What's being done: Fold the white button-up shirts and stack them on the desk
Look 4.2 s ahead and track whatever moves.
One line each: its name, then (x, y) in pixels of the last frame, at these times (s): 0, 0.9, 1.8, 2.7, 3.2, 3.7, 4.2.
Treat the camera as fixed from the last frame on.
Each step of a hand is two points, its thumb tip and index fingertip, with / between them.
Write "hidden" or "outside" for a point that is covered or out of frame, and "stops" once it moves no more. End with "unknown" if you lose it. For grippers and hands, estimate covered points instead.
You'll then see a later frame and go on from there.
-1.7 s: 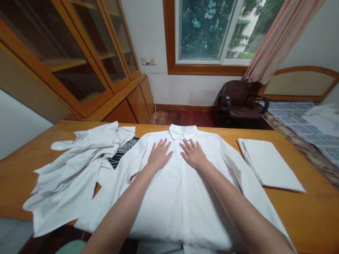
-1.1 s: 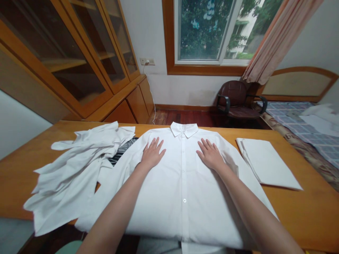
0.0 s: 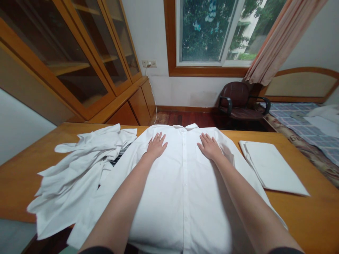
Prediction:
left hand: (166, 143)/(164, 135) (175, 169)/(177, 158) unknown
right hand: (199, 144)/(200, 136) (237, 157)/(240, 152) (230, 158)/(225, 159) (233, 186)/(229, 176) (274, 147)/(279, 153) (261, 162)/(277, 167) (287, 170)/(294, 173)

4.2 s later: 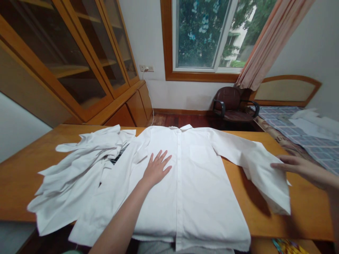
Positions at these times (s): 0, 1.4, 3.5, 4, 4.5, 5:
left hand: (170, 167)/(172, 156) (178, 169)/(182, 162) (169, 178)/(171, 170) (173, 197)/(174, 167) (168, 193)/(173, 180) (163, 192)/(168, 179)
right hand: (269, 161)/(276, 164) (216, 166)/(215, 168) unknown

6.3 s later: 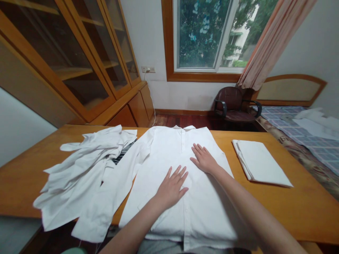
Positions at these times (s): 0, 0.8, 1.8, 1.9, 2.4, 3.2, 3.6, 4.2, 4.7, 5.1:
left hand: (187, 188)/(189, 173) (180, 203)/(184, 184) (179, 209)/(181, 185) (179, 211)/(180, 187) (185, 191)/(188, 175) (179, 205)/(182, 185) (175, 204)/(177, 186) (173, 205)/(175, 185) (173, 204)/(175, 185) (170, 206)/(171, 187)
right hand: (191, 159)/(191, 148) (188, 158)/(188, 148) (206, 139)/(210, 134) (206, 140)/(209, 134) (189, 162)/(189, 151) (204, 148)/(202, 142) (182, 174)/(177, 161) (210, 148)/(209, 141) (179, 176)/(175, 162) (198, 155)/(198, 145)

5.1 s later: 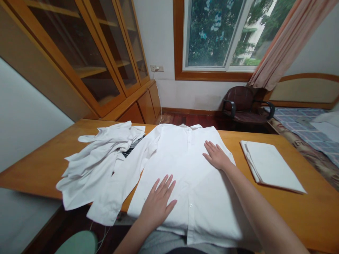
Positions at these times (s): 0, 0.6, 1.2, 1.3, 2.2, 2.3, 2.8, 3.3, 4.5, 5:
left hand: (175, 200)/(177, 182) (166, 191)/(170, 178) (168, 189)/(168, 173) unknown
right hand: (204, 154)/(204, 144) (182, 169)/(179, 155) (195, 156)/(193, 145) (199, 152)/(198, 142) (189, 161)/(187, 150) (193, 158)/(192, 148) (206, 150)/(208, 143) (193, 158)/(193, 148) (209, 159)/(205, 153) (209, 159)/(205, 152)

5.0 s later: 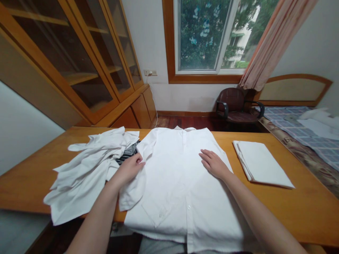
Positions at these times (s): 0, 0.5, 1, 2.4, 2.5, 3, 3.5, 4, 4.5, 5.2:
left hand: (143, 163)/(140, 164) (187, 159)/(190, 153) (163, 152)/(165, 147) (161, 149)/(162, 144) (159, 148)/(161, 143) (156, 148)/(158, 143) (151, 148)/(153, 144) (149, 152)/(150, 148) (146, 152)/(151, 147) (169, 139)/(167, 133)
right hand: (203, 161)/(199, 154) (203, 161)/(199, 154) (186, 164)/(181, 159) (206, 170)/(203, 161) (212, 166)/(209, 158) (216, 180)/(212, 172) (215, 186)/(219, 188) (213, 161)/(209, 154) (215, 183)/(209, 169) (212, 179)/(209, 166)

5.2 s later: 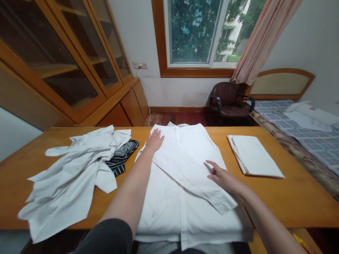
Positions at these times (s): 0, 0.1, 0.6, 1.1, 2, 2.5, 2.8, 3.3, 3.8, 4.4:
left hand: (164, 136)/(161, 131) (162, 136)/(160, 130) (161, 141)/(162, 136) (155, 150)/(156, 142) (158, 147)/(155, 139) (179, 159)/(180, 148) (160, 147)/(159, 138) (158, 149)/(158, 141) (160, 154)/(160, 144) (160, 153)/(160, 144)
right hand: (209, 176)/(206, 162) (209, 180)/(207, 165) (214, 188)/(207, 171) (216, 190)/(209, 173) (176, 214)/(169, 189) (178, 217)/(170, 191) (183, 218)/(175, 192) (189, 213)/(181, 189) (174, 175)/(174, 161) (224, 154)/(227, 149)

